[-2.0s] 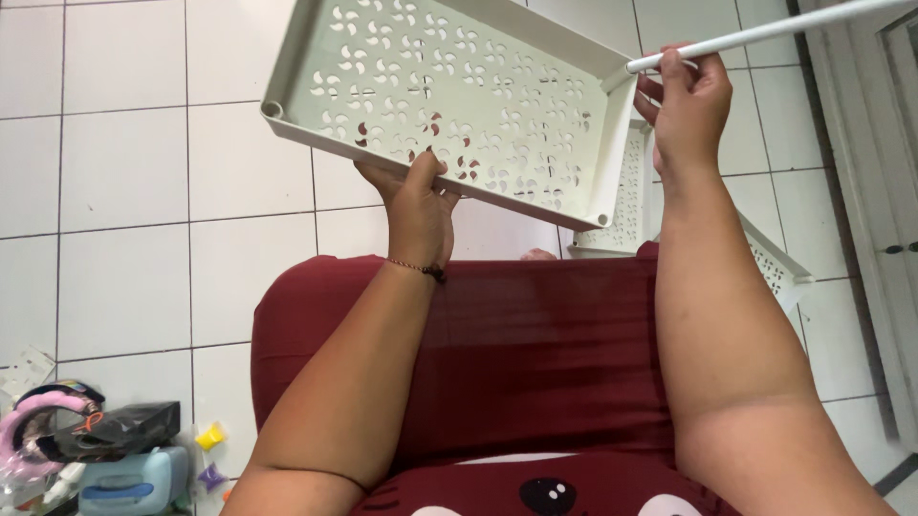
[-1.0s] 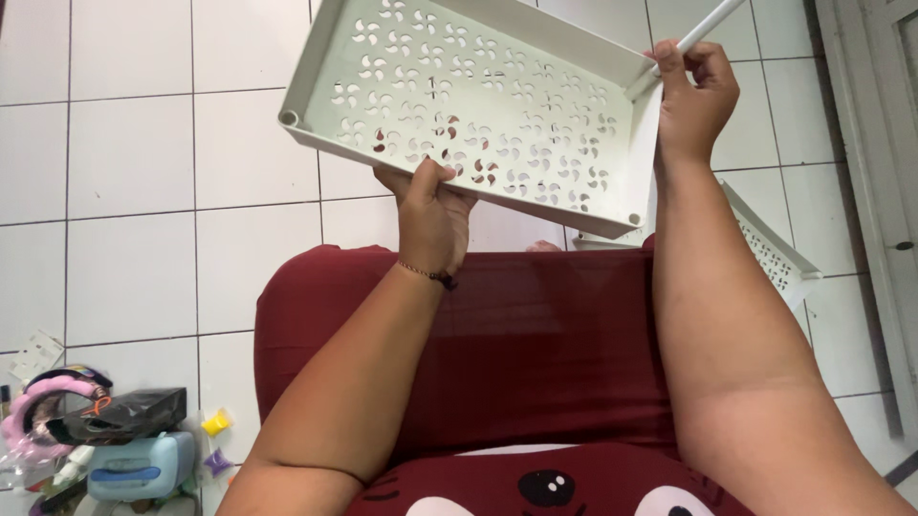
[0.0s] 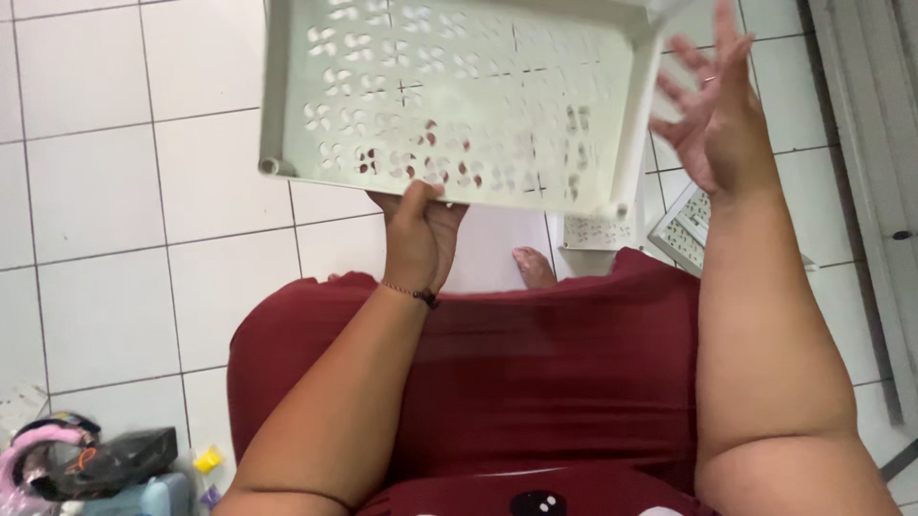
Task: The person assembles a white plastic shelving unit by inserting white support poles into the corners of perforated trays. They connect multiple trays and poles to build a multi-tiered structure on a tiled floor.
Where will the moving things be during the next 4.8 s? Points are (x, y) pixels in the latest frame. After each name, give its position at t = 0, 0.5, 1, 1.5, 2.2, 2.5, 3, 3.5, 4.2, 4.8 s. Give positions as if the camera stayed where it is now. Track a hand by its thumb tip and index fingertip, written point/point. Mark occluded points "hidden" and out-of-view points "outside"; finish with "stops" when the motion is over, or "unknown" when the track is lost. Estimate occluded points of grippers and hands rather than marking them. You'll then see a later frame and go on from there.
white perforated tray: (452, 97) (483, 116) (528, 126) (488, 122) (455, 154) (454, 150) (455, 143) (461, 122) (492, 94) (481, 94)
white support pole: (677, 7) (827, 58) (787, 45) (639, 48) (499, 50) hidden hidden hidden hidden hidden
white support pole: hidden hidden hidden hidden (586, 145) (586, 145) (564, 188) (637, 167) (585, 108) (531, 125)
left hand: (435, 186)/(419, 146) (459, 201)/(421, 137) (368, 134)/(384, 122) (378, 164)/(379, 153) (392, 203)/(387, 200) (393, 199)/(393, 198) (395, 206)/(388, 197) (412, 201)/(389, 180) (454, 161)/(423, 145) (449, 170)/(423, 148)
right hand: (751, 40)/outside (767, 53)/(689, 56) (740, 44)/(668, 60) (708, 39)/(690, 13) (597, 262)/(596, 222) (564, 278)/(570, 245) (565, 274)/(575, 262) (589, 219)/(591, 214) (480, 177)/(489, 164) (461, 210)/(465, 197)

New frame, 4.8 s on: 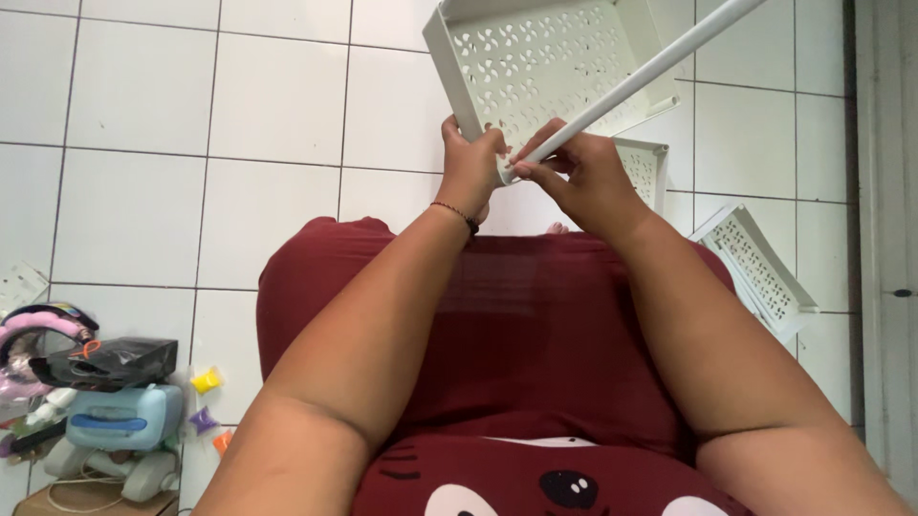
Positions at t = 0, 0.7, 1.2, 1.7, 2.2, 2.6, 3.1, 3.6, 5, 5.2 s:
white perforated tray: (545, 72) (519, 70) (504, 66) (485, 72) (476, 67) (457, 66) (521, 72) (533, 88) (567, 97) (573, 100)
white support pole: (638, 80) (635, 134) (642, 107) (639, 85) (615, 70) (626, 127) (644, 112) (648, 129) (569, 103) (474, 82)
left hand: (498, 139)/(471, 115) (488, 134)/(448, 109) (488, 135)/(446, 114) (485, 137)/(439, 127) (469, 126)/(422, 107) (446, 111)/(400, 102) (484, 119)/(445, 97) (497, 138)/(459, 118) (489, 138)/(465, 117) (453, 109)/(463, 105)
right hand: (517, 172)/(523, 160) (510, 180)/(515, 174) (507, 165)/(518, 160) (507, 161)/(514, 154) (598, 124)/(614, 74) (706, 92)/(683, 102) (724, 90)/(699, 106) (596, 155)/(605, 141) (526, 180)/(543, 121) (762, 60)/(766, 57)

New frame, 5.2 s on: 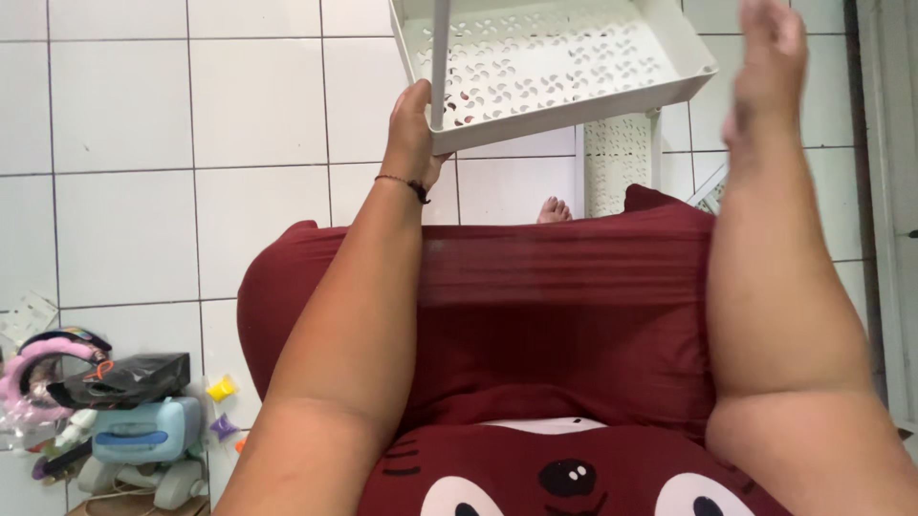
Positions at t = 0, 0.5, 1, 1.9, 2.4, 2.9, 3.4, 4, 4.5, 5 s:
white perforated tray: (552, 64) (539, 46) (489, 76) (481, 84) (500, 73) (498, 52) (502, 42) (488, 27) (414, 26) (392, 24)
white support pole: hidden hidden (604, 10) (596, 22) outside outside outside hidden hidden hidden
white support pole: (440, 57) (356, 29) (247, 16) (287, 50) (243, 7) (297, 3) (325, 1) outside (173, 3) (157, 10)
white support pole: hidden hidden hidden (573, 223) (704, 153) (722, 32) (700, 51) (640, 23) (692, 32) (711, 59)
left hand: (426, 88)/(439, 83) (384, 74)/(419, 66) (415, 126)/(419, 125) (424, 124)/(422, 108) (427, 132)/(432, 120) (429, 109)/(433, 106) (422, 94)/(432, 83) (444, 77)/(434, 77) (464, 94)/(466, 102) (459, 84)/(412, 77)
right hand: outside (701, 34)/(661, 31) (711, 184)/(712, 165) (574, 264)/(582, 250) (643, 162)/(641, 160) (667, 77)/(671, 69) (647, 114)/(659, 104) (631, 79)/(623, 94) (654, 77)/(643, 81) (798, 38)/(781, 45)

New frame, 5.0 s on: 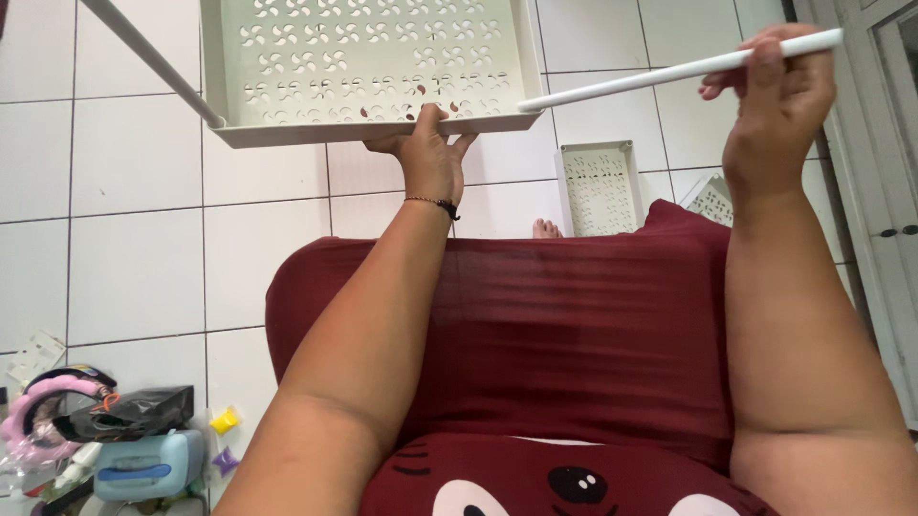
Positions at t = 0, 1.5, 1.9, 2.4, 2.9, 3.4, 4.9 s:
white perforated tray: (376, 60) (396, 66) (384, 67) (364, 70) (367, 87) (352, 53) (420, 80)
white support pole: hidden hidden hidden hidden (526, 28) hidden (569, 35)
white support pole: (151, 57) (199, 58) (162, 57) (168, 45) (193, 48) hidden hidden
white support pole: (681, 70) (719, 102) (640, 61) (603, 66) (558, 79) (612, 56) (608, 87)
left hand: (443, 112)/(398, 109) (455, 111)/(448, 112) (472, 124)/(442, 117) (491, 128)/(443, 125) (491, 140)/(448, 150) (468, 112)/(415, 103) (488, 144)/(444, 133)
right hand: (761, 44)/(746, 52) (567, 122)/(567, 119) (560, 105)/(547, 108) (516, 129)/(513, 132) (509, 147)/(511, 145) (630, 104)/(636, 84) (561, 113)/(569, 110)

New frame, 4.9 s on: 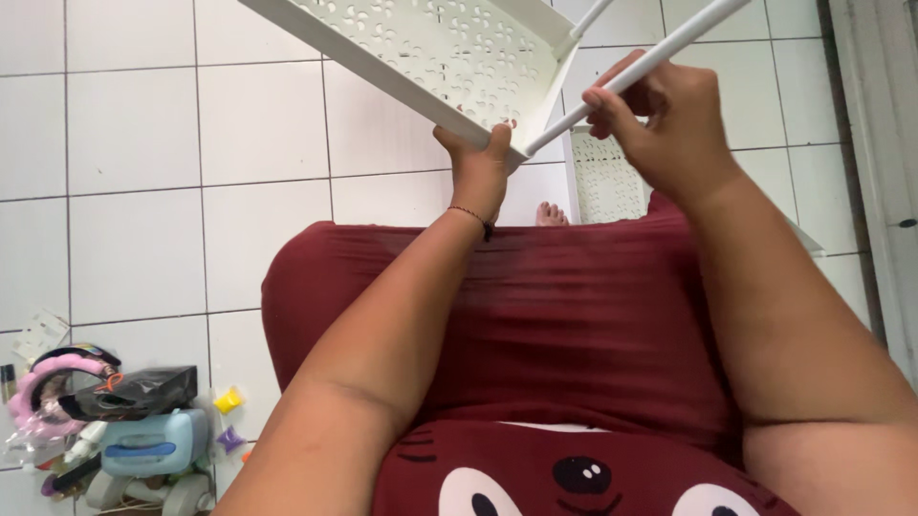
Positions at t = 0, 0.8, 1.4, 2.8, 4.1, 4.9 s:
white perforated tray: (438, 57) (431, 70) (444, 137) (485, 151) stops
white perforated tray: (607, 178) (607, 178) (607, 178) (607, 178) (607, 178) (630, 169)
white support pole: (592, 14) (588, 19) (520, 27) (562, 96) stops
white support pole: hidden (268, 9) (285, 128) hidden hidden (403, 183)
white support pole: (638, 69) (621, 65) (546, 94) (564, 176) stops
left hand: (505, 126)/(459, 114) (518, 135)/(475, 133) (281, 106)/(282, 130) (407, 134)/(408, 150) (432, 98)/(412, 47) (354, 83)/(300, 66)
right hand: (588, 95)/(596, 92) (561, 112)/(560, 122) (528, 140)/(530, 149) (552, 149)/(555, 160) (618, 168)/(622, 177) (626, 243)/(626, 244)

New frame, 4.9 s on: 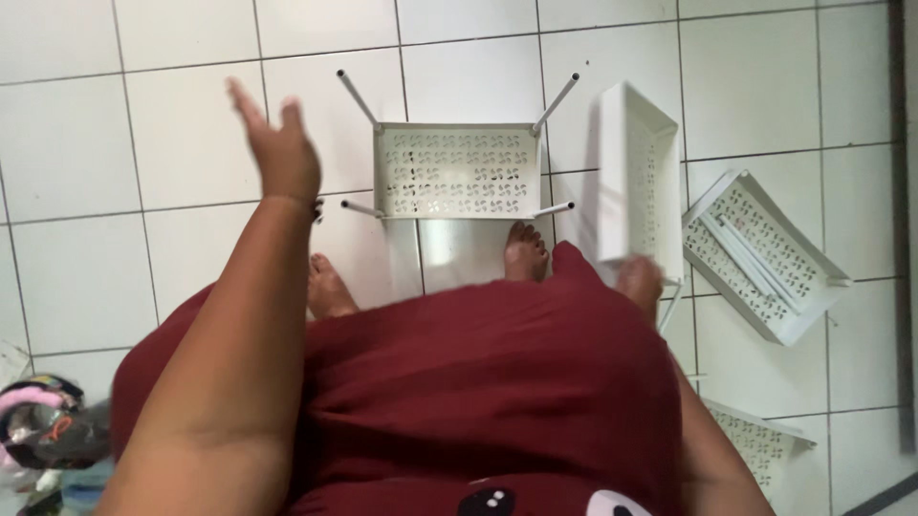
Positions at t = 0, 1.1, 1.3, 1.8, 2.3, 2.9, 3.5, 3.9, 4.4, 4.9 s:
white perforated tray: (458, 171) (458, 171) (458, 171) (463, 159) (449, 175) (306, 202) (342, 211) (322, 191) (390, 231) (310, 206)
white perforated tray: (640, 179) (446, 90) (470, 49) (437, 57) (456, 79) (485, 42) (477, 104) (482, 87) (459, 97) (480, 88)
white support pole: (556, 100) hidden hidden (562, 95) (530, 97) (481, 101) (491, 149) (493, 158) (496, 169) (500, 117)
white support pole: (363, 209) hidden hidden (384, 181) (370, 184) (336, 190) (353, 190) (365, 188) (365, 194) (359, 195)
white support pole: (555, 208) (555, 208) (555, 208) (569, 192) (571, 186) (482, 217) (518, 240) (490, 206) (545, 237) (486, 239)
left hand: (291, 100)/(228, 80) (441, 111)/(383, 72) (315, 102)/(318, 62) (405, 192)/(397, 163) (398, 149)/(392, 145) (442, 108)/(435, 93) (455, 106)/(439, 103) (466, 122)/(450, 117) (455, 117)/(447, 113) (475, 119)/(461, 116)
right hand: (632, 259)/(634, 258) (465, 165)/(447, 126) (485, 123)/(473, 96) (513, 95)/(510, 60) outside/(632, 2) (525, 74)/(578, 77) (504, 116)/(501, 76) (523, 115)/(510, 96) (505, 118)/(494, 93) (528, 111)/(515, 89)

